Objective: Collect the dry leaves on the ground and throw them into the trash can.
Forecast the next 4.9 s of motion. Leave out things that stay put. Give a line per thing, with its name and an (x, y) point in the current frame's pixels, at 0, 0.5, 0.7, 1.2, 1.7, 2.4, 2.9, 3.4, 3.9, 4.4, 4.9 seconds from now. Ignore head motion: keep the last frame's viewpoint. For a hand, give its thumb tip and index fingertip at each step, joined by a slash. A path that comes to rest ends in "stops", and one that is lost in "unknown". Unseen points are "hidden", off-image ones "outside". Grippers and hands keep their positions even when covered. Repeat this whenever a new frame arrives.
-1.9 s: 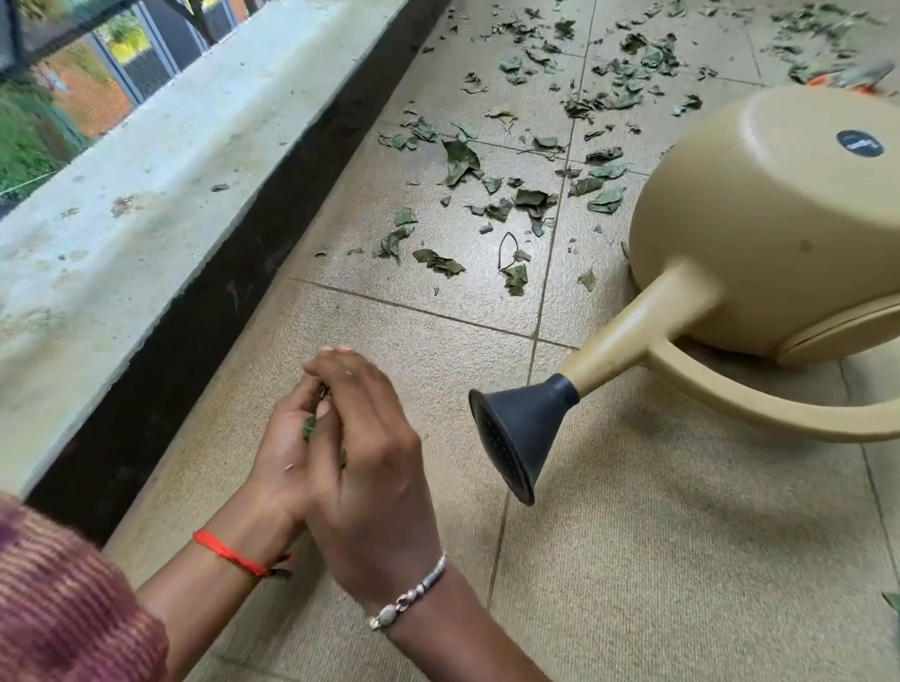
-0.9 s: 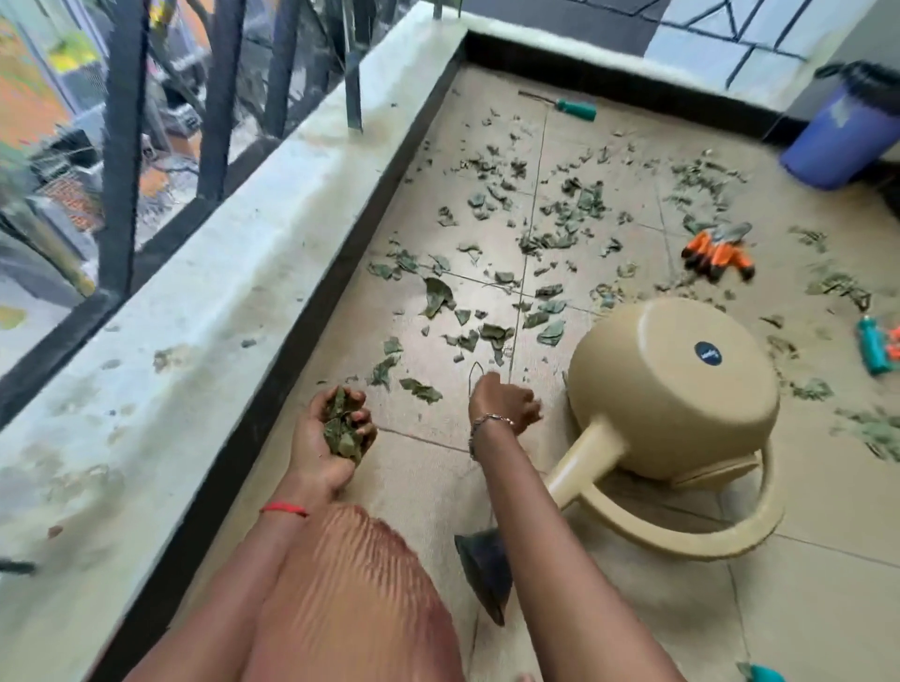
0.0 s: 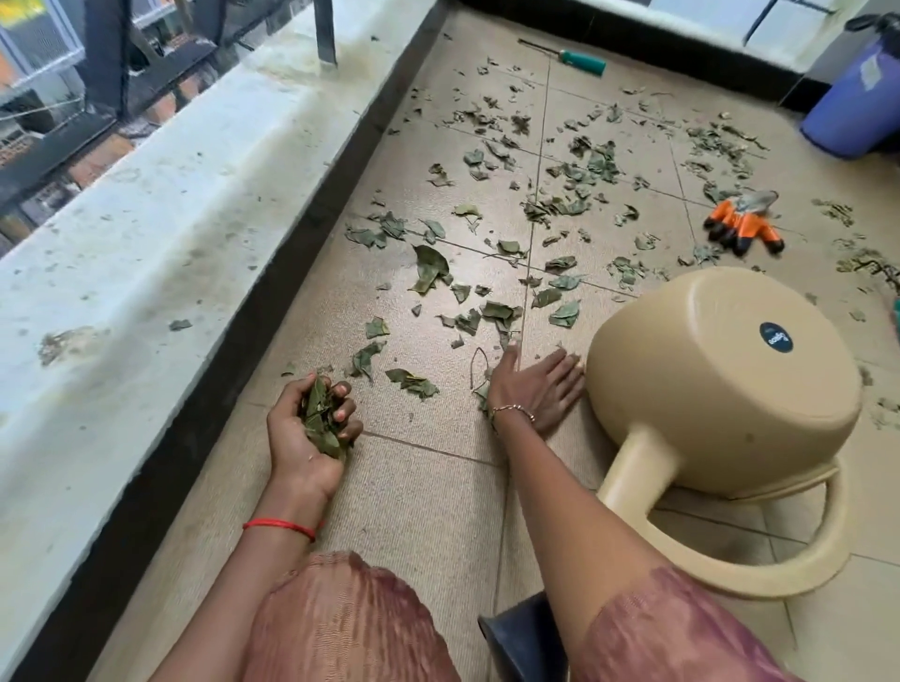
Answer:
handful of dry green leaves: (322, 418) (306, 427) (296, 434) (279, 443) (317, 412) (331, 398) (336, 388) (360, 377) (375, 372) stops
left hand: (323, 377)/(323, 388) (310, 386)/(313, 394) (294, 389)/(300, 399) (285, 399)/(284, 407) (320, 373)/(323, 381) (333, 358)/(340, 373) (341, 348)/(342, 362) (360, 345)/(356, 364) (375, 337)/(379, 370) stops
right hand: (517, 345)/(573, 349) (441, 368)/(499, 353) (366, 356)/(405, 306) (360, 373)/(378, 325) (436, 362)/(482, 317) (451, 317)/(463, 300) (433, 325)/(475, 279) (440, 302)/(444, 271) (424, 295)/(416, 270) (385, 328)/(389, 322) (442, 331)/(457, 310)

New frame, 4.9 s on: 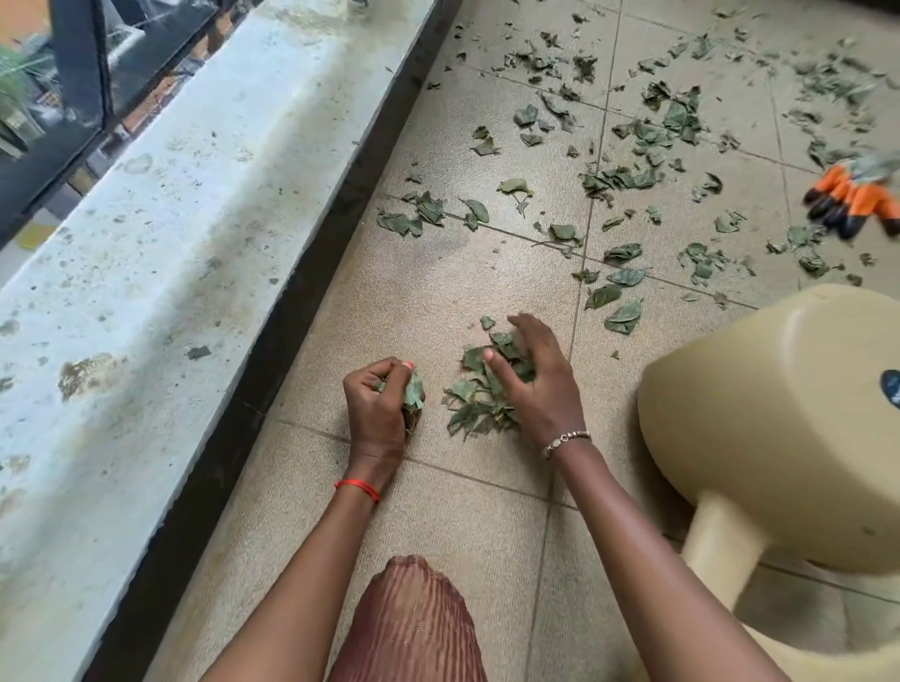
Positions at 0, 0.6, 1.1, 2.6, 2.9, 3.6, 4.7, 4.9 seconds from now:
handful of dry green leaves: (412, 398) (424, 395) (443, 389) hidden (405, 456) (341, 470) (343, 494) (359, 476)
left hand: (413, 360)/(411, 392) (427, 361)/(434, 384) (457, 374)/(464, 366) unknown
right hand: (484, 348)/(501, 315) (492, 371)/(489, 345) (463, 379)/(453, 362) (380, 404)/(417, 345) (566, 406)/(589, 406) (391, 392)/(414, 338) (425, 470)/(418, 431) (445, 490)/(437, 463)

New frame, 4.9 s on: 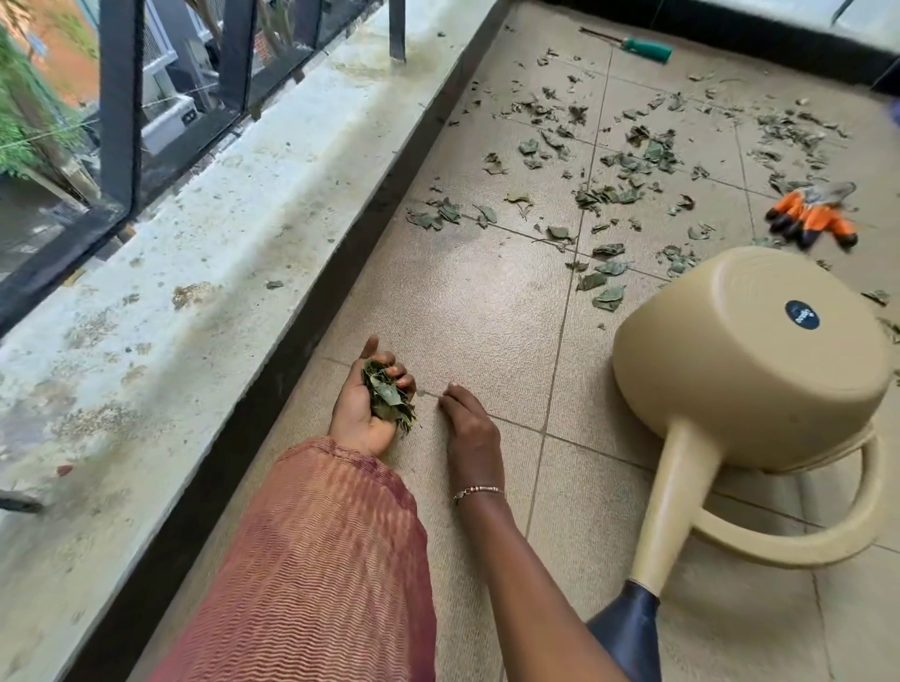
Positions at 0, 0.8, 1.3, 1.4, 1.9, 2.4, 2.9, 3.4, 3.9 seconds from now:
handful of dry green leaves: (387, 395) (395, 389) (388, 388) (382, 388) (369, 388) (381, 390) (398, 395) (405, 399) (391, 398)
left hand: (380, 349)/(380, 337) (402, 356)/(421, 352) (378, 356)/(391, 336) (375, 355)/(387, 335) (360, 356)/(373, 335) (378, 353)/(384, 340) (388, 358)/(404, 343) (393, 362)/(409, 357) (382, 361)/(397, 345)
right hand: (456, 420)/(450, 401) (412, 375)/(398, 348) (436, 416)/(490, 391) (414, 420)/(468, 376) (436, 436)/(425, 391) (446, 446)/(426, 434) (445, 363)/(453, 354) (418, 360)/(406, 338) (443, 427)/(448, 380)

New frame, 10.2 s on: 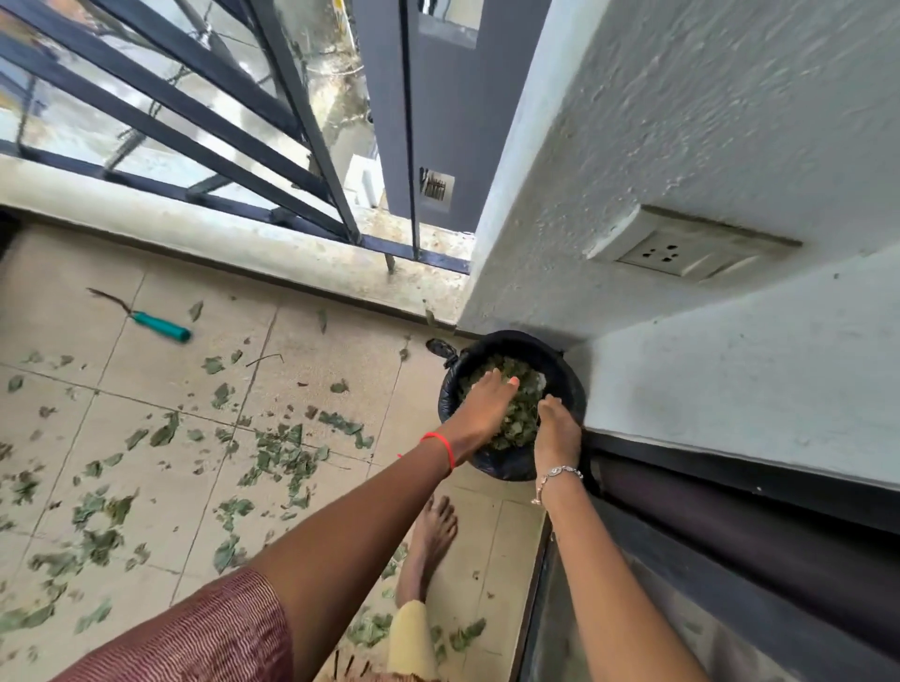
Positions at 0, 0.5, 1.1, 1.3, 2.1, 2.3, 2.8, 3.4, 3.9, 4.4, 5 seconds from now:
pile of dry green leaves: (285, 457) (285, 457) (285, 457) (285, 457) (285, 457) (304, 448) (302, 443) (279, 449) (289, 434) stops
left hand: (513, 380)/(498, 371) (377, 403)/(382, 403) (326, 486)/(321, 457) (336, 469)/(324, 433) (299, 399)/(286, 369) (297, 402)/(286, 373) (282, 443)/(270, 412) (247, 451)/(236, 427) (217, 469)/(209, 447) (185, 493)/(180, 474) (193, 507)/(196, 487)
right hand: (539, 406)/(545, 397) (423, 412)/(414, 400) (375, 430)/(389, 412) (390, 389)/(408, 369) (308, 337)/(316, 309) (294, 369)/(294, 341) (320, 432)/(342, 400) (275, 479)/(263, 432) (267, 532)/(239, 493) (233, 524)/(221, 485) (224, 552)/(213, 510)

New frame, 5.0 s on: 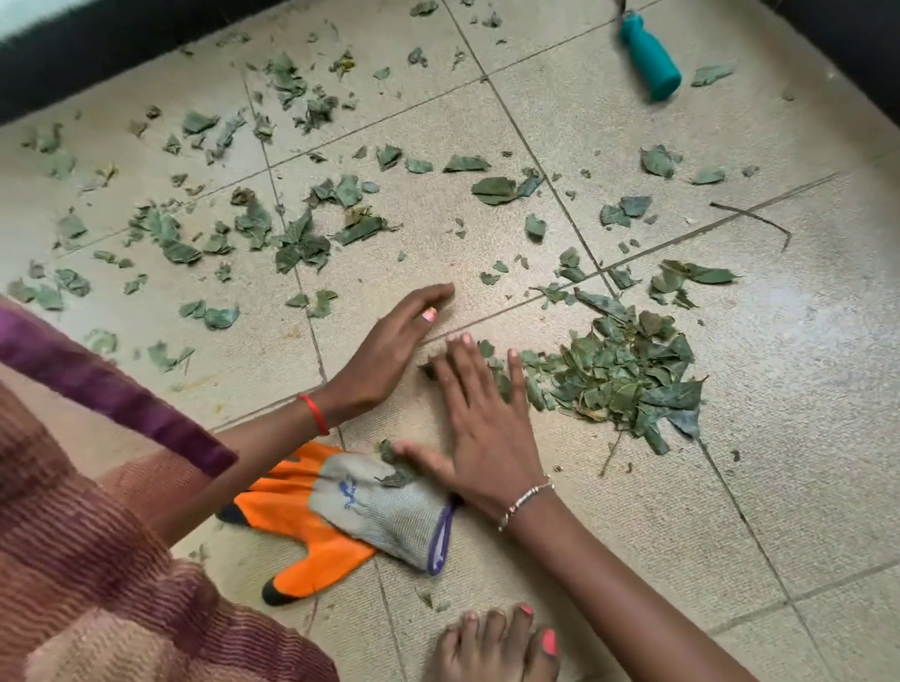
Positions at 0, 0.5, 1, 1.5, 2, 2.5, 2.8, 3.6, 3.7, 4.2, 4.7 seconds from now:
pile of dry green leaves: (619, 368) (610, 363) (578, 345) (553, 308) (546, 310) (546, 286) (549, 286) (534, 283) (529, 293) (515, 282) (456, 286)
left hand: (436, 313)/(457, 294) (432, 312)/(453, 288) (480, 333)/(474, 279) (530, 255)/(502, 212) (553, 220)/(515, 183) (550, 216)/(517, 183) (548, 219)/(520, 182) (494, 218)/(476, 178) (479, 226)/(455, 187) (459, 245)/(434, 206) (425, 247)/(418, 214)
right hand: (399, 426)/(443, 349) (425, 389)/(465, 323) (573, 334)/(638, 272) (614, 239)/(656, 215) (733, 154)/(772, 125) (662, 133)/(688, 93) (722, 83)/(769, 44) (567, 155)/(585, 114) (552, 147)/(581, 115) (617, 198)/(630, 177) (452, 234)/(479, 186)

